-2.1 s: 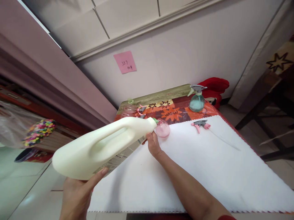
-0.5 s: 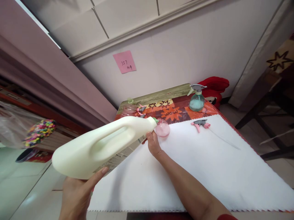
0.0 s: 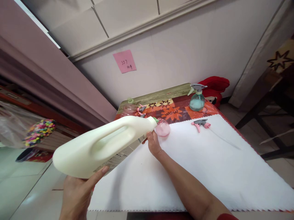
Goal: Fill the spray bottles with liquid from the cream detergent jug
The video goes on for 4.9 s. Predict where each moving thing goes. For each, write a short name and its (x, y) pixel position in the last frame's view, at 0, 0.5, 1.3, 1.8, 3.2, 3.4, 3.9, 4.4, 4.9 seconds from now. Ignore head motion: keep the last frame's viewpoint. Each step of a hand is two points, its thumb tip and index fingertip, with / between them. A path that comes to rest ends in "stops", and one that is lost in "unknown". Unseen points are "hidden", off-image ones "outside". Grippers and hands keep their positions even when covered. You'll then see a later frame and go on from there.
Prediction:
cream detergent jug: (105, 147) (105, 148) (105, 148) (107, 147) (109, 135) stops
pink translucent spray bottle: (163, 128) (163, 128) (163, 128) (163, 128) (163, 128) (163, 128) (161, 127) (158, 132) (156, 142)
pink and grey spray head with tube: (201, 123) (201, 123) (201, 123) (201, 123) (201, 123) (201, 123) (200, 122) (202, 118) (197, 86)
right hand: (147, 131)/(143, 132) (147, 131)/(143, 132) (148, 131)/(143, 132) (147, 131)/(144, 130) (104, 144)/(113, 118) (149, 129)/(149, 123) (203, 126)/(206, 125) (202, 120)/(205, 121) (169, 94)/(174, 96)

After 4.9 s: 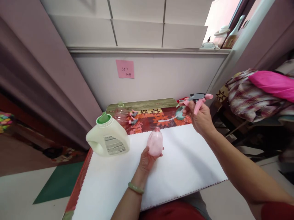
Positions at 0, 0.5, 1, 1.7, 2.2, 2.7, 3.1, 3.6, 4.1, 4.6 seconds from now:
pink translucent spray bottle: (155, 142) (156, 144) (155, 145) (154, 147) (154, 147) (154, 145) (152, 143) (154, 144) (157, 145) (158, 148)
pink and grey spray head with tube: (198, 100) (186, 107) (165, 127) (167, 126) (168, 128) (167, 127) (166, 127) (163, 125) (165, 124) (167, 127)
left hand: (149, 145)/(155, 140) (148, 146)/(155, 139) (143, 146)/(157, 142) (140, 145)/(161, 145) (140, 144)/(162, 148) (147, 147)/(153, 141) (159, 152)/(144, 141) (159, 153)/(150, 140) (158, 154)/(153, 141) (149, 150)/(162, 149)
right hand: (189, 101)/(186, 103) (176, 113)/(176, 112) (159, 131)/(156, 129) stops

